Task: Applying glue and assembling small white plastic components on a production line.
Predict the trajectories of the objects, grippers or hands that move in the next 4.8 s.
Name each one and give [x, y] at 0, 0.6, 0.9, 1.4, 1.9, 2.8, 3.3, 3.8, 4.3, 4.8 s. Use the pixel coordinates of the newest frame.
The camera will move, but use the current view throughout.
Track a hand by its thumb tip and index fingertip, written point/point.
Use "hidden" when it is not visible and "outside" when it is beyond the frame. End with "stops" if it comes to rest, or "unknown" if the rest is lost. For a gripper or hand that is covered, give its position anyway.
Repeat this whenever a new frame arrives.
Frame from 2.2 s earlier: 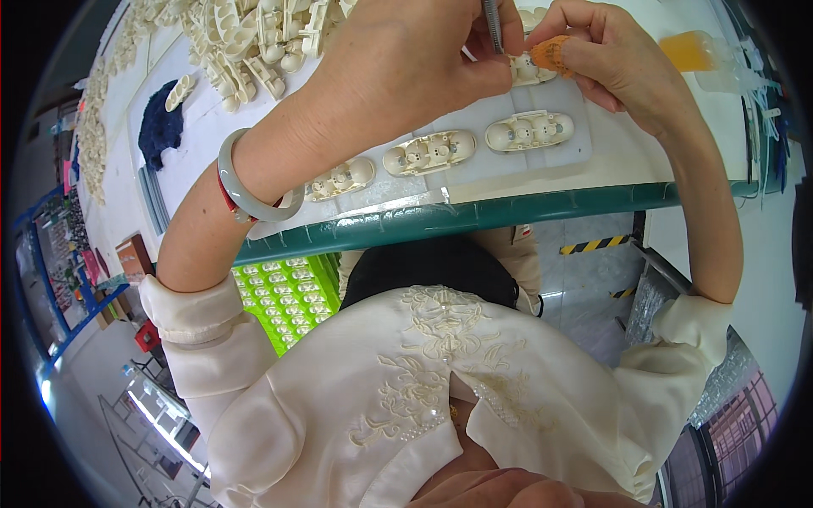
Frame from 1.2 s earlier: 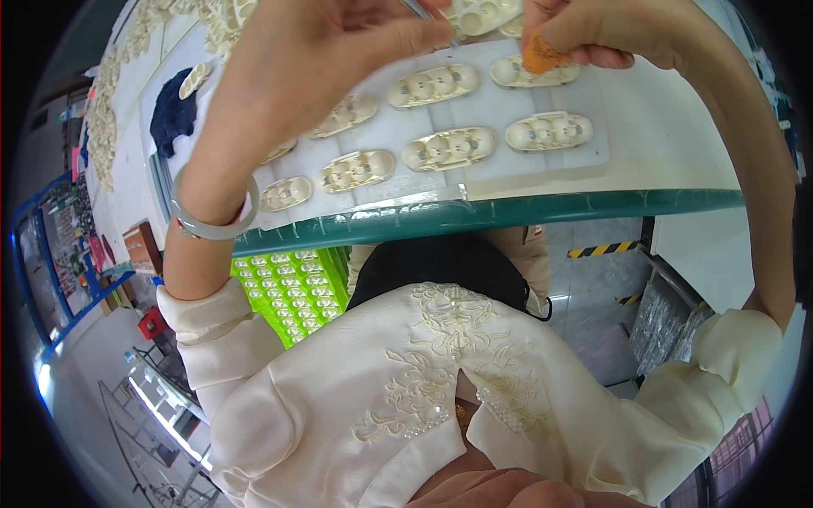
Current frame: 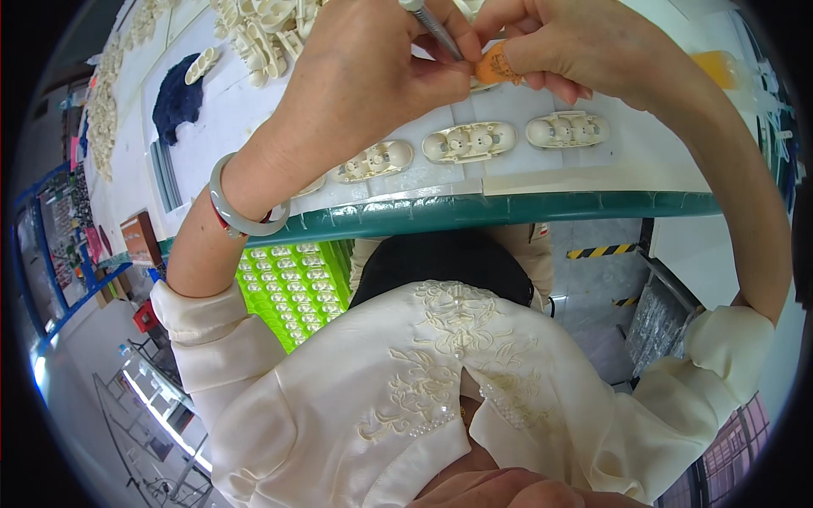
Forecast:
thin gray stick of stacked small parts: [432, 28] [404, 26] [416, 31] [408, 35] [322, 52] [343, 60] [312, 65] [307, 69] [299, 70] [306, 70]
left hand: [457, 69]/[455, 60] [436, 65]/[426, 63] [440, 73]/[435, 56] [442, 71]/[435, 55] [363, 86]/[358, 81] [370, 91]/[357, 77] [349, 79]/[336, 61] [295, 56]/[283, 39] [326, 89]/[321, 66] [330, 93]/[323, 77]
right hand: [489, 62]/[472, 65] [490, 55]/[490, 57] [484, 60]/[485, 63] [458, 60]/[468, 69] [490, 54]/[478, 59] [491, 50]/[472, 53] [369, 88]/[382, 92] [365, 88]/[383, 91] [377, 75]/[400, 87] [379, 75]/[403, 87]

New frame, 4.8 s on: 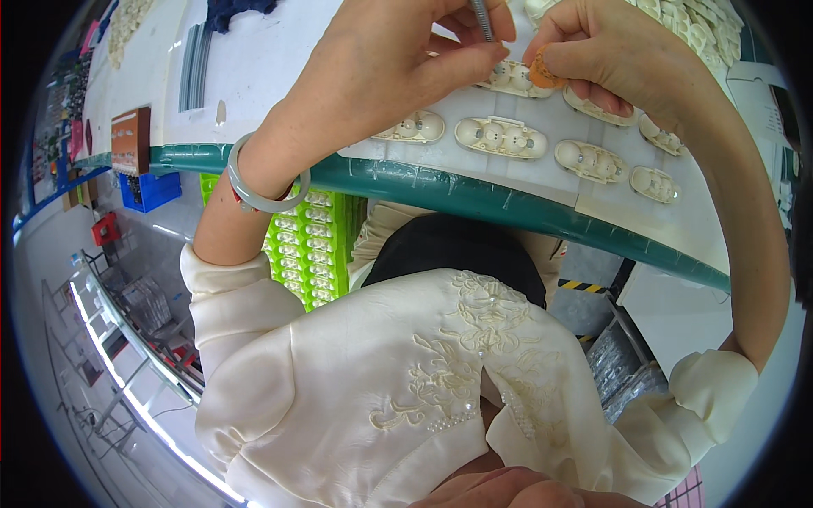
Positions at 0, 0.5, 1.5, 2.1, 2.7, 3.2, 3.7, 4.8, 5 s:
thin gray stick of stacked small parts: [481, 17] [456, 21] hidden [375, 15] [384, 31] [346, 22] [351, 29] [361, 36] [344, 28]
left hand: [496, 53]/[495, 33] [470, 62]/[476, 41] outside [402, 44]/[399, 31] [409, 62]/[396, 43] [362, 26]/outside [386, 49]/[377, 39] [395, 59]/[386, 39] [369, 46]/[358, 31]
right hand: [544, 64]/[556, 86] [546, 71]/[567, 91] [513, 61]/[534, 73] [530, 59]/[529, 60] [439, 46]/[444, 60] [424, 46]/[444, 60] [433, 49]/[447, 58] [422, 39]/[425, 49] [408, 43]/[426, 54]

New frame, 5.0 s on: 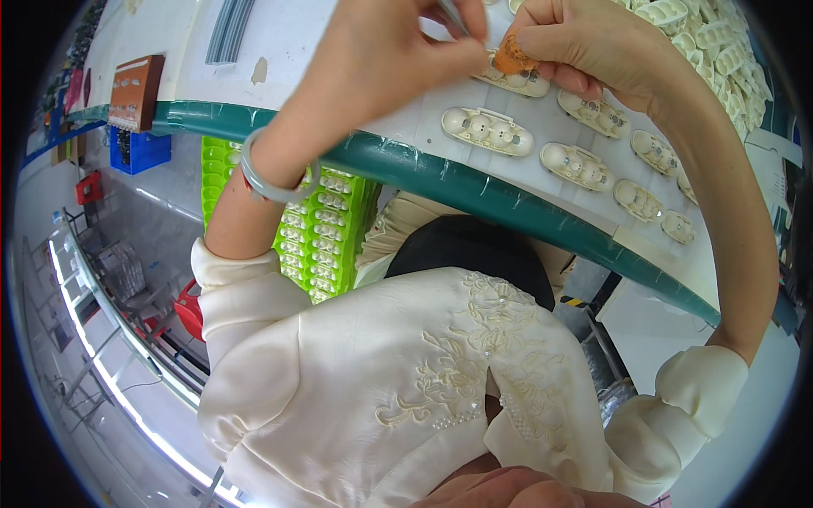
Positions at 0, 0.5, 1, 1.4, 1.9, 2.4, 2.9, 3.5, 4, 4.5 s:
thin gray stick of stacked small parts: [451, 14] [330, 26] [544, 115] [688, 189] [685, 192] [690, 137] [697, 191] [697, 203] [683, 197] [681, 177]
left hand: [472, 41]/[466, 23] [364, 47]/[363, 10] [565, 157]/[572, 124] [681, 221]/[685, 201] [677, 218]/[683, 203] [678, 187]/[688, 169] [698, 224]/[698, 204] [693, 228]/[693, 211] [672, 218]/[680, 208] [670, 197]/[680, 190]
right hand: [508, 51]/[519, 66] [502, 50]/[520, 65] [684, 160]/[673, 131] [668, 246]/[680, 215] [671, 240]/[672, 210] [682, 221]/[673, 212] [691, 223]/[682, 214] [688, 217]/[679, 207] [695, 222]/[682, 207] [685, 217]/[671, 210]

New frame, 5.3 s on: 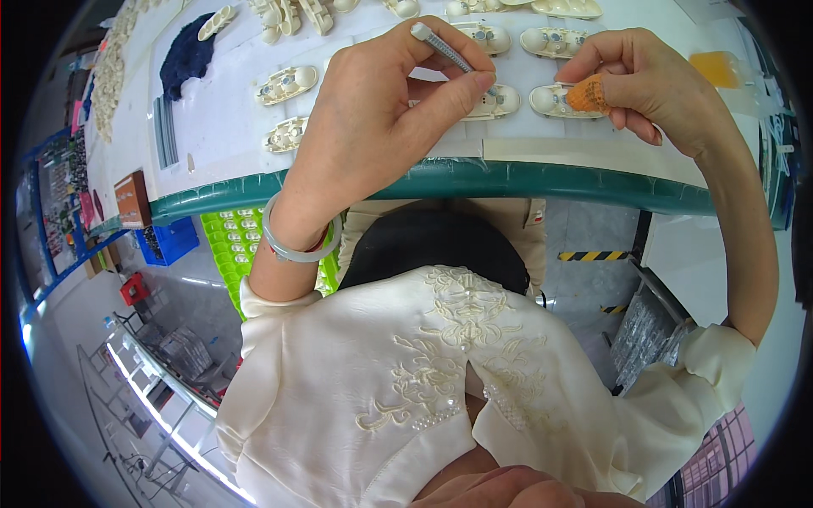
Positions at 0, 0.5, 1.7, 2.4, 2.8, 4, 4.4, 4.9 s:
thin gray stick of stacked small parts: [447, 52] [471, 62] [445, 70] [434, 72] [434, 77] [366, 75] [376, 85] [328, 79]
left hand: [475, 87]/[472, 70] [476, 94]/[477, 78] [458, 102]/[452, 81] [446, 98]/[437, 75] [446, 98]/[440, 79] [379, 103]/[374, 90] [387, 110]/[380, 97] [359, 109]/[356, 91]
right hand: [594, 91]/[572, 83] [599, 93]/[574, 83] [521, 84]/[512, 88] [510, 82]/[506, 85] [482, 82]/[474, 91] [502, 89]/[497, 90] [504, 81]/[497, 84] [408, 100]/[418, 105]

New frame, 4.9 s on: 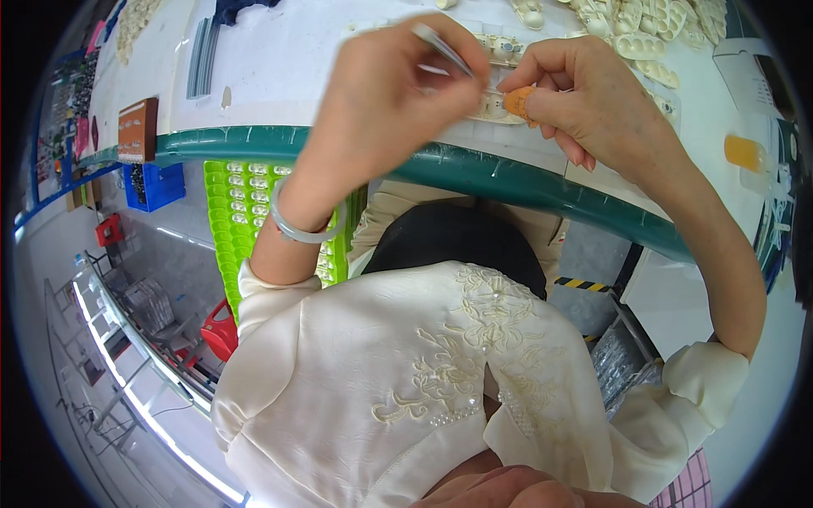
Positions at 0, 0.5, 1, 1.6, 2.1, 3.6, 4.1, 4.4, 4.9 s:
thin gray stick of stacked small parts: [447, 52] [455, 72] [458, 78] [461, 85] [450, 77] [311, 79] [352, 63] [365, 61] [371, 70]
left hand: [470, 94]/[471, 75] [468, 96]/[466, 69] [463, 96]/[462, 77] [469, 105]/[469, 84] [469, 98]/[463, 74] [362, 96]/[359, 78] [392, 90]/[387, 71] [397, 91]/[394, 71] [401, 99]/[397, 82]
right hand: [525, 104]/[525, 111] [521, 98]/[524, 98] [507, 87]/[510, 99] [510, 91]/[497, 91] [506, 88]/[501, 93] [493, 95]/[500, 92] [500, 102]/[502, 100] stops

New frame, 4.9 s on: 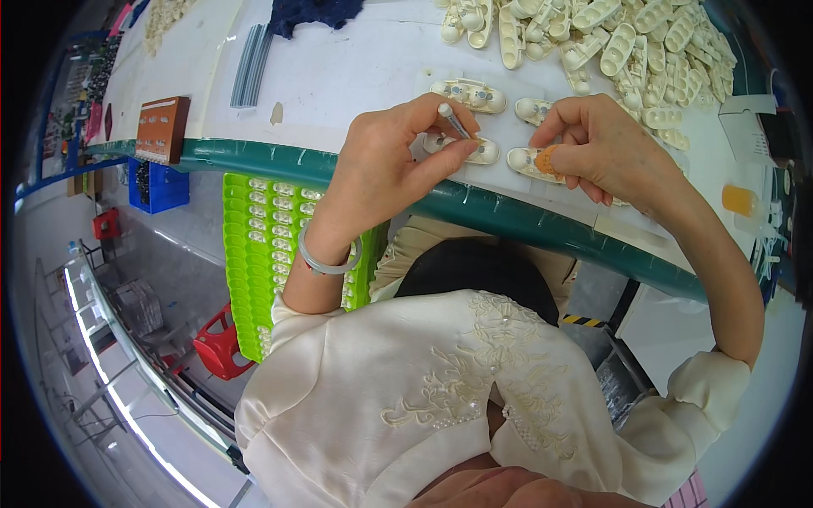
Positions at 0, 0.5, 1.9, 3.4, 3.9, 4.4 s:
thin gray stick of stacked small parts: [456, 124] [454, 136] [419, 114] [325, 16] [318, 30] hidden
left hand: [463, 150]/[462, 133] [463, 152]/[466, 133] [444, 133]/[441, 119] [336, 25]/[329, 14] [430, 164]/[437, 144] [407, 162]/[424, 146]
right hand: [551, 164]/[547, 156] [495, 149]/[486, 149] [491, 141]/[494, 142] [471, 139]/[477, 142] [475, 135]/[467, 137] [667, 110]/[639, 92]

